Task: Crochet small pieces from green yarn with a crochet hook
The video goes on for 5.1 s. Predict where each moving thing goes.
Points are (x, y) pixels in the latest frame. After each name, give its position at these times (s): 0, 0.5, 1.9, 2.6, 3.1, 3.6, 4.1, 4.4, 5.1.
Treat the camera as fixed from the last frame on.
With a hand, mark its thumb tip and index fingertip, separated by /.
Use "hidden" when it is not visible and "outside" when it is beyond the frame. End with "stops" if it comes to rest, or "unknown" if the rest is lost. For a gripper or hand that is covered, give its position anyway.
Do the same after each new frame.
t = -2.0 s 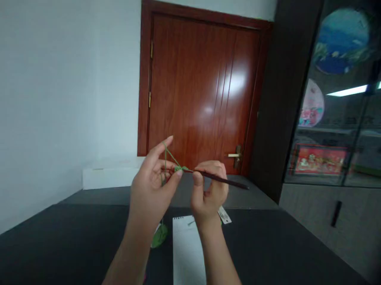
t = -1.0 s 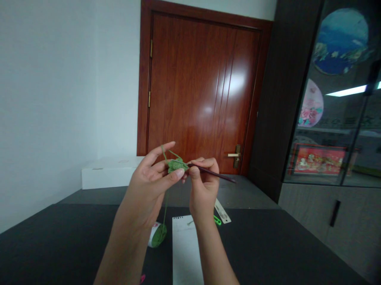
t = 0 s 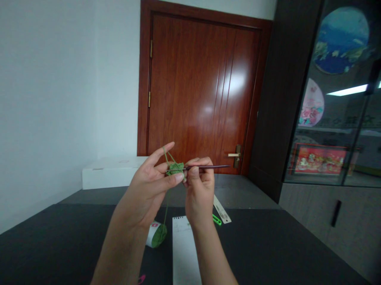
dark-handled crochet hook: (204, 167) (205, 164) (203, 162) (198, 162) (202, 212) (196, 229) (205, 247) (205, 253) (202, 267)
small green crochet piece: (175, 169) (177, 172) (176, 171) (185, 176) (189, 229) (184, 243) (187, 252) (185, 254) (184, 261)
green thread snips: (217, 219) (217, 219) (217, 219) (217, 219) (212, 220) (210, 220) (206, 219) (199, 224) (199, 228)
left hand: (188, 177)/(174, 144) (185, 179)/(177, 144) (190, 174)/(178, 145) (184, 170)/(179, 155) (186, 221)/(183, 199) (184, 232)/(182, 219) (189, 241)/(185, 228) (187, 242)/(183, 232) (185, 237)/(187, 228)
right hand: (193, 165)/(193, 168) (204, 159)/(201, 167) (194, 160)/(191, 163) (191, 161)/(188, 164) (192, 211)/(193, 212) (208, 219)/(211, 213) (196, 211)/(194, 219) (188, 226)/(193, 236) (187, 228)/(190, 238)

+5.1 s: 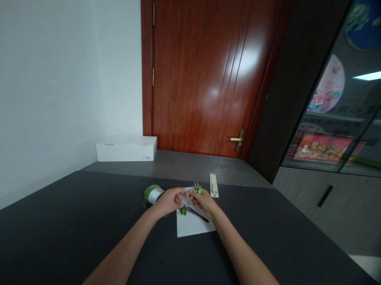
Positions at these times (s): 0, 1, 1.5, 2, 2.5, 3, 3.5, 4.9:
dark-handled crochet hook: (198, 215) (198, 215) (198, 215) (198, 215) (198, 215) (198, 215) (198, 215) (190, 188)
small green crochet piece: (183, 211) (183, 211) (183, 211) (183, 211) (183, 211) (183, 211) (183, 211) (183, 185)
green thread snips: (198, 189) (200, 191) (198, 190) (192, 197) (185, 206) (185, 201) (199, 190) (205, 198)
left hand: (187, 198)/(188, 192) (170, 181)/(169, 184) (190, 196)/(190, 190) unknown
right hand: (188, 190)/(191, 198) (190, 191)/(190, 190) (187, 189)/(191, 194) unknown

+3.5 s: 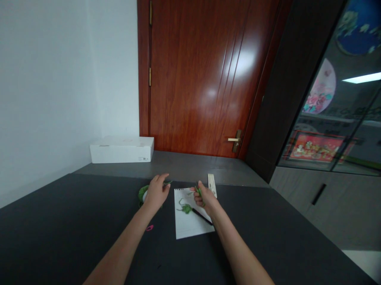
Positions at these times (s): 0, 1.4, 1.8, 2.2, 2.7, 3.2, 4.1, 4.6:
dark-handled crochet hook: (201, 216) (190, 190) (200, 182) (213, 184) (194, 192) (192, 196) (191, 185) (195, 185)
small green crochet piece: (186, 209) (183, 187) (181, 184) (177, 182) (181, 185) (183, 189) (178, 183) (182, 191)
green thread snips: (199, 192) (205, 198) stops
left hand: (168, 186)/(172, 179) (185, 190)/(181, 182) (184, 188)/(179, 181) (180, 186)/(176, 179) (183, 189)/(182, 182) (184, 192)/(186, 188) (180, 183)/(177, 185) (184, 188)/(182, 189)
right hand: (193, 183)/(192, 193) (188, 189)/(189, 192) (198, 182)/(199, 184) (209, 176)/(209, 180) (186, 188)/(189, 191) (189, 187)/(190, 192) (192, 184)/(183, 185) (186, 188)/(186, 190)

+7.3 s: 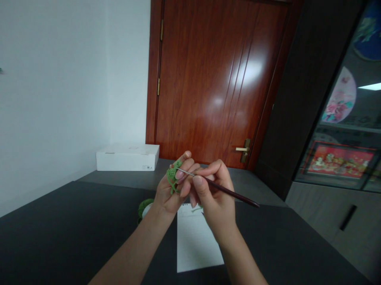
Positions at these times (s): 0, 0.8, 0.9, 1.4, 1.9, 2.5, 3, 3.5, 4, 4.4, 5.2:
dark-handled crochet hook: (219, 188) (217, 200) (217, 199) (217, 198) (218, 197) (219, 197) (224, 199) (223, 176) (221, 171) (217, 168) (214, 167)
small green crochet piece: (174, 173) (165, 178) (164, 178) (164, 177) (165, 177) (168, 176) (179, 173) (191, 172) (198, 169) (200, 170) (200, 172)
left hand: (182, 159)/(179, 163) (178, 159)/(171, 173) (178, 160)/(170, 173) (181, 160)/(173, 172) (180, 155)/(173, 170) (179, 163)/(172, 170) (191, 162)/(181, 168) (195, 166)/(188, 164) (200, 174)/(196, 171) (199, 169)/(201, 170) (196, 169)/(203, 166)
right hand: (194, 177)/(202, 179) (188, 186)/(194, 189) (188, 186)/(195, 189) (190, 187)/(198, 189) (194, 185)/(200, 190) (192, 185)/(200, 187) (198, 181)/(206, 186) (215, 163)/(215, 176) (216, 158)/(213, 176) (217, 156)/(211, 167) (212, 156)/(208, 168)

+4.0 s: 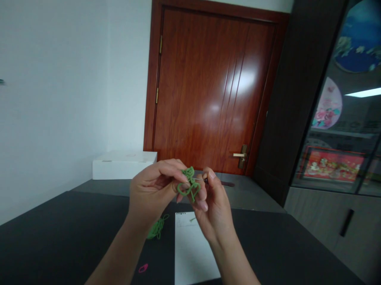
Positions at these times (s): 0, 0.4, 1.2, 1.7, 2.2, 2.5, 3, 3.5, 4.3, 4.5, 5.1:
dark-handled crochet hook: (213, 181) (210, 178) (208, 177) (206, 178) (204, 177) (202, 178) (202, 177) (207, 176) (208, 177) (208, 177) (225, 182)
small green crochet piece: (190, 180) (193, 181) (193, 183) (192, 186) (193, 189) (194, 187) (195, 189) (195, 187) (197, 185) (194, 188) (190, 182)
left hand: (192, 186)/(187, 183) (192, 181)/(192, 182) (189, 180)/(195, 178) (190, 180)/(195, 180) (189, 184)/(193, 183) (198, 190)/(192, 186) (199, 189)/(191, 184) (196, 186)/(204, 188) (198, 181)/(189, 184) (197, 178)/(190, 184) (189, 175)/(187, 181)
right hand: (208, 169)/(206, 186) (209, 167)/(204, 177) (205, 166)/(201, 178) (203, 170)/(199, 178) (202, 171)/(199, 180) (202, 172)/(201, 182) (202, 172)/(200, 183) (205, 170)/(201, 179) (209, 171)/(204, 180) (207, 170)/(203, 182) (209, 171)/(211, 184)

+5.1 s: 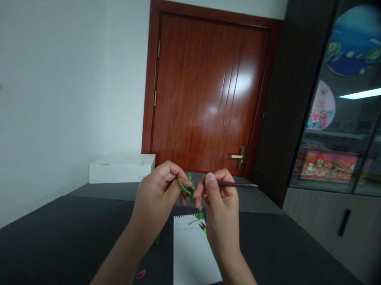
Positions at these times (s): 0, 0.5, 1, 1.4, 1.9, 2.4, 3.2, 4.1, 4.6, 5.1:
dark-handled crochet hook: (223, 184) (216, 183) (215, 182) (212, 182) (209, 181) (210, 179) (233, 186) (204, 182) (209, 179) (223, 191)
small green crochet piece: (189, 184) (194, 180) (195, 183) (193, 187) (192, 189) (189, 191) (187, 198) (191, 201) (190, 197) (187, 194)
left hand: (188, 177)/(186, 183) (189, 178)/(184, 182) (190, 178)/(188, 179) (192, 176)/(188, 184) (189, 177)/(187, 186) (187, 178)/(185, 188) (190, 183)/(183, 188) (194, 195)/(187, 197) (194, 193)/(187, 195) (187, 189)/(183, 193)
right hand: (208, 173)/(210, 186) (213, 171)/(209, 182) (215, 173)/(208, 181) (214, 173)/(205, 183) (210, 171)/(201, 181) (213, 171)/(206, 181) (228, 182)/(217, 188) (202, 171)/(202, 182) (211, 168)/(208, 181) (202, 178)/(196, 182)

